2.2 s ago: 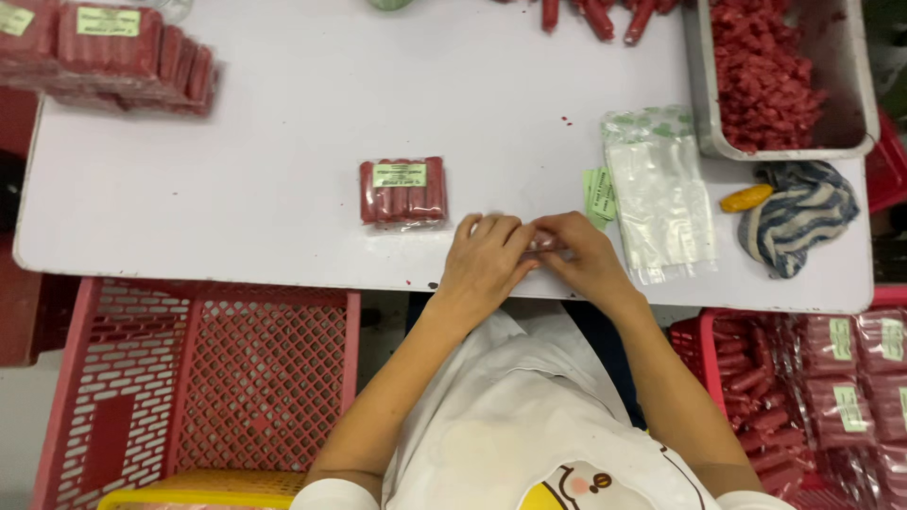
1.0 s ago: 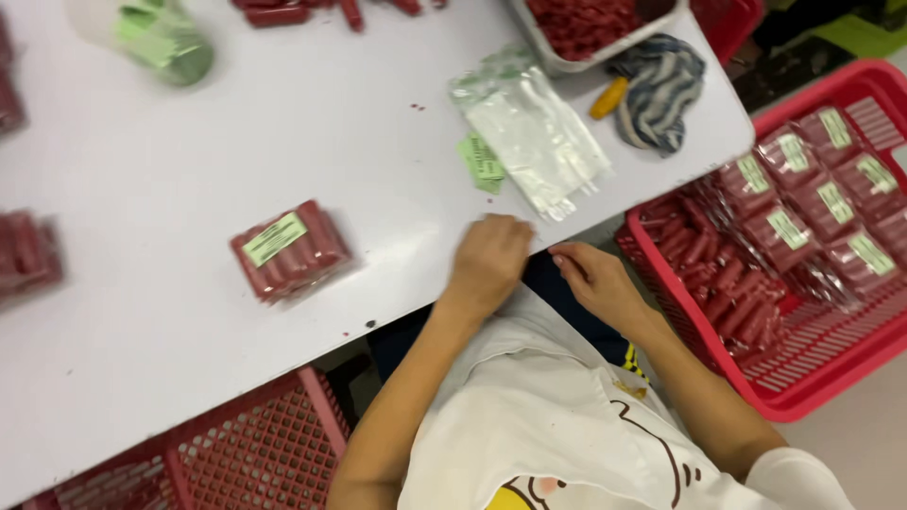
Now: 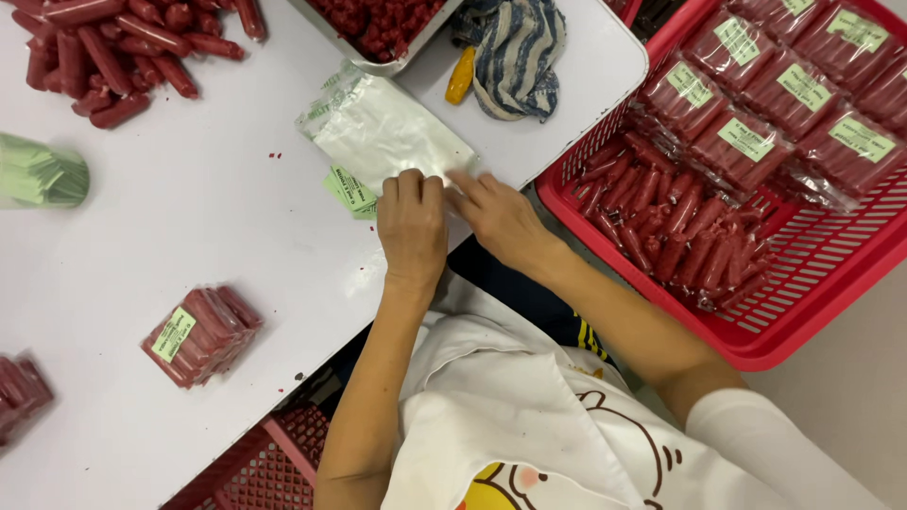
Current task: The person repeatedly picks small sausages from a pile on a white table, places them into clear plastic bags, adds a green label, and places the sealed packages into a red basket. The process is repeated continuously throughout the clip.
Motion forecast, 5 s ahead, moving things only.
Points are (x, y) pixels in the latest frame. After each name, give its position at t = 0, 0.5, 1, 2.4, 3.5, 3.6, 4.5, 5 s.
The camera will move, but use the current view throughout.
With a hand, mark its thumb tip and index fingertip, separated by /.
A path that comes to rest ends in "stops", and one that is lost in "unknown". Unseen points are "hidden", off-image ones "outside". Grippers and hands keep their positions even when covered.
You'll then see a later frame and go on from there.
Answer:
clear plastic bag: (394, 139) (406, 149) (399, 250) (294, 259) (298, 260) (297, 262) (302, 266) (304, 267)
left hand: (424, 183)/(431, 193) (457, 208)/(454, 203) (382, 275)/(371, 273) (345, 261)/(344, 259) stops
right hand: (458, 198)/(449, 194) (489, 208)/(475, 187) (438, 250)/(436, 251) (640, 166)/(642, 162) (604, 198)/(592, 191) (594, 198)/(587, 192) (668, 171)/(675, 141) (645, 148)/(651, 157)

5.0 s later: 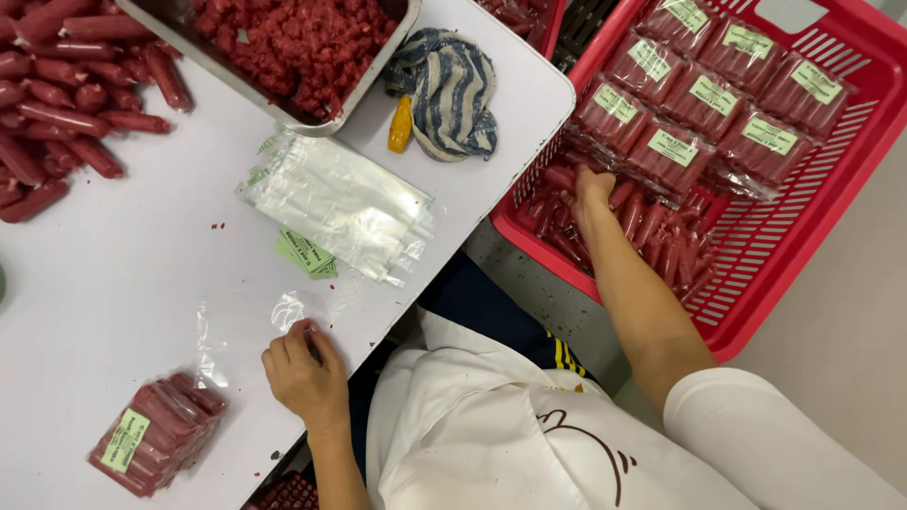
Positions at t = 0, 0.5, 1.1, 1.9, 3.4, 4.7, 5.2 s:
clear plastic bag: (258, 337) (257, 331) (254, 335) (254, 338) (233, 353) (277, 374) (288, 347)
handful of red sausages: hidden hidden hidden (563, 180) (326, 329) (273, 379) (280, 352)
left hand: (301, 328)/(303, 322) (310, 327)/(307, 324) (308, 327)/(306, 324) (309, 330)/(305, 327) (302, 340)/(296, 327) (263, 396)/(247, 378) (272, 367)/(259, 370)
right hand: (582, 162)/(589, 169) (602, 172)/(607, 169) (559, 179)/(568, 162) (557, 181)/(565, 178) (325, 331)/(320, 298) (305, 383)/(286, 361) (300, 332)/(283, 312)

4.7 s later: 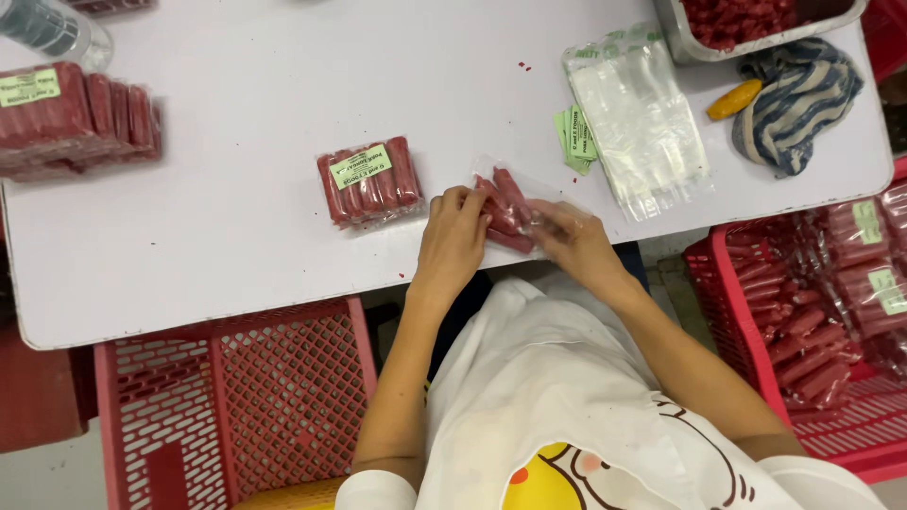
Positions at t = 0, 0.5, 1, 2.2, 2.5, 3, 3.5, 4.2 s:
clear plastic bag: (510, 210) (521, 198) (524, 203) (508, 205) (500, 206) (500, 202) (485, 201) (477, 202)
handful of red sausages: (503, 211) (513, 197) (513, 201) (489, 207) (489, 208) (484, 190) (483, 196) (471, 195)
single red sausage: hidden hidden hidden (535, 197) (500, 208) (484, 191) (483, 196) (471, 195)
left hand: (487, 218)/(485, 195) (506, 202)/(488, 198) (504, 205)/(480, 187) (498, 219)/(468, 191) (496, 226)/(458, 189) (560, 260)/(530, 216) (483, 263)/(482, 253) (570, 226)/(569, 202)
right hand: (523, 233)/(522, 206) (533, 195)/(538, 169) (761, 261)/(764, 257) (563, 199)/(556, 185) (532, 203)/(534, 193) (579, 246)/(598, 225) (490, 234)/(491, 183) (586, 155)/(582, 148)

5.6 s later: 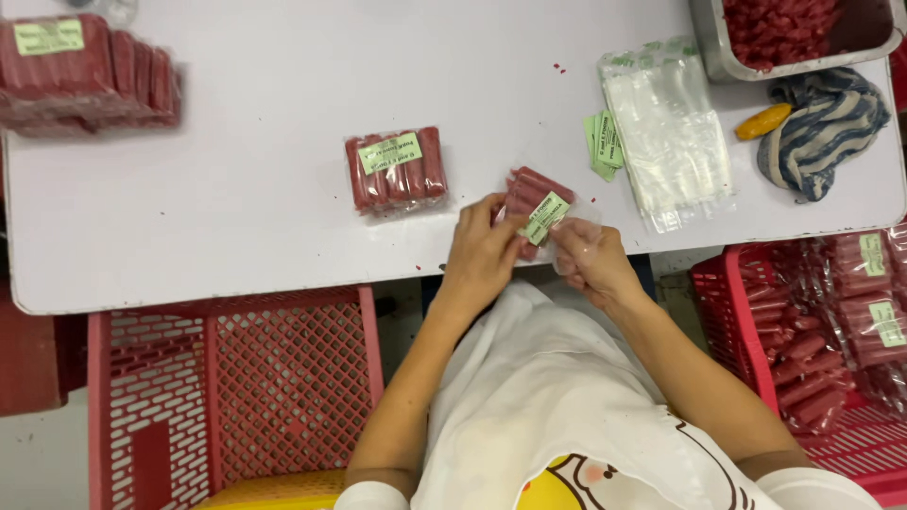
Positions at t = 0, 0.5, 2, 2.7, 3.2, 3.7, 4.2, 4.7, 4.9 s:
clear plastic bag: (541, 215) (554, 219) (516, 243) (392, 162) (405, 162) stops
handful of red sausages: (534, 210) (546, 206) (514, 247) (393, 165) (406, 166) stops
green paper label: (544, 217) hidden hidden (390, 145) stops
clear plastic bag: hidden hidden hidden hidden (703, 140) (703, 132) (717, 156) (697, 159) (706, 203)
left hand: (521, 239)/(522, 217) (566, 208)/(567, 198) (516, 243)/(498, 217) (351, 144)/(328, 130) (659, 215)/(650, 217) (680, 189)/(696, 185) (699, 237)/(694, 230) (686, 247)/(686, 244) (672, 287)/(668, 286)
right hand: (552, 225)/(548, 233) (615, 254)/(582, 250) (524, 254)/(515, 231) (421, 164)/(425, 125) (641, 273)/(635, 262) (732, 263)/(725, 246) (729, 250)/(722, 238) (687, 191)/(679, 186) (696, 194)/(685, 189)

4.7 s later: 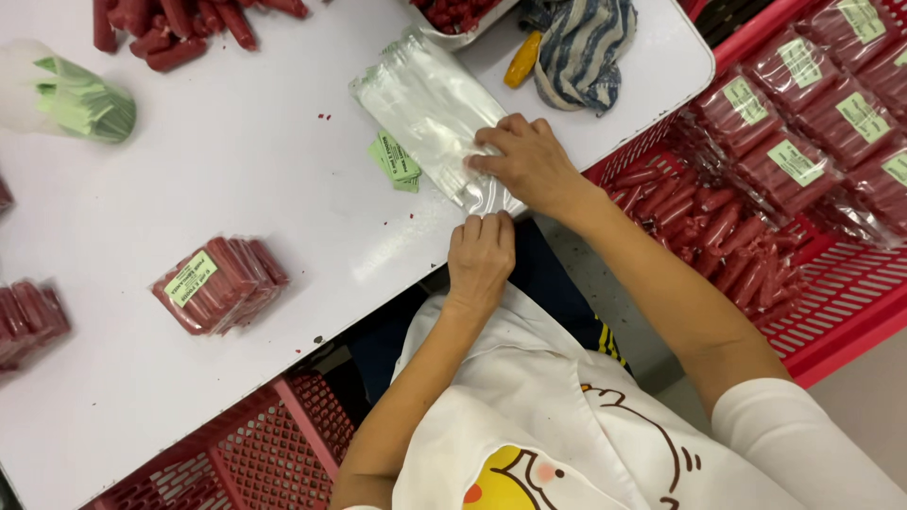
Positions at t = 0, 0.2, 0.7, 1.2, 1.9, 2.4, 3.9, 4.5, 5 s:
clear plastic bag: (446, 144) (474, 181) (401, 251) (352, 217) (348, 212) (345, 217) (310, 225) (301, 228) (335, 247)
handful of red sausages: hidden hidden hidden hidden hidden hidden (685, 206) (675, 197) (409, 257)
left hand: (500, 219)/(502, 215) (504, 262)/(503, 263) (408, 278)/(394, 287) (376, 246)/(380, 241) (379, 233)/(382, 227) (379, 234)/(382, 229) (354, 244)/(354, 248) (348, 238)/(346, 234) (389, 248)/(406, 235)
right hand: (483, 163)/(474, 162) (491, 162)/(479, 162) (432, 278)/(429, 278) (719, 218)/(711, 197) (667, 221)/(628, 211) (650, 205)/(632, 196) (682, 222)/(681, 222) (675, 200)/(668, 193) (444, 237)/(432, 224)

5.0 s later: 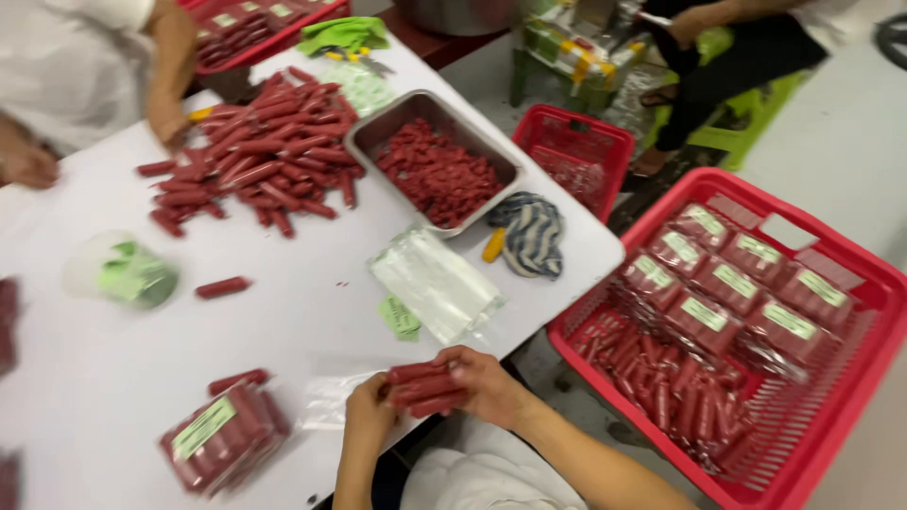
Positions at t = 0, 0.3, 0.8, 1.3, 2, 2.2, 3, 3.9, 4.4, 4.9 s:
clear plastic bag: (344, 394) (317, 411) (355, 360) (380, 382) (372, 383) (375, 383) (398, 376) (398, 376) (393, 375) (379, 384)
handful of red sausages: (425, 388) (375, 400) (365, 373) (361, 389) (357, 387) (363, 387) (379, 374) (379, 374) (373, 376) (364, 387)
single red sausage: (238, 381) (238, 381) (238, 381) (238, 381) (238, 381) (238, 381) (238, 352) hidden hidden hidden
single red sausage: hidden hidden hidden hidden hidden hidden hidden hidden (482, 365) (382, 388)
left hand: (393, 395)/(408, 383) (347, 394)/(354, 385) (403, 381)/(398, 372) (390, 380)/(392, 365) (344, 390)/(344, 388) (347, 385)/(347, 391) (258, 317)/(261, 311) (328, 396)/(324, 388) (350, 374)/(341, 371) (365, 394)/(345, 376)
right hand: (451, 373)/(439, 365) (400, 410)/(384, 391) (399, 390)/(388, 365) (402, 406)/(390, 382) (399, 389)/(374, 385) (416, 391)/(368, 390) (516, 379)/(505, 377) (617, 333)/(616, 329) (496, 375)/(503, 359) (394, 399)/(393, 395)

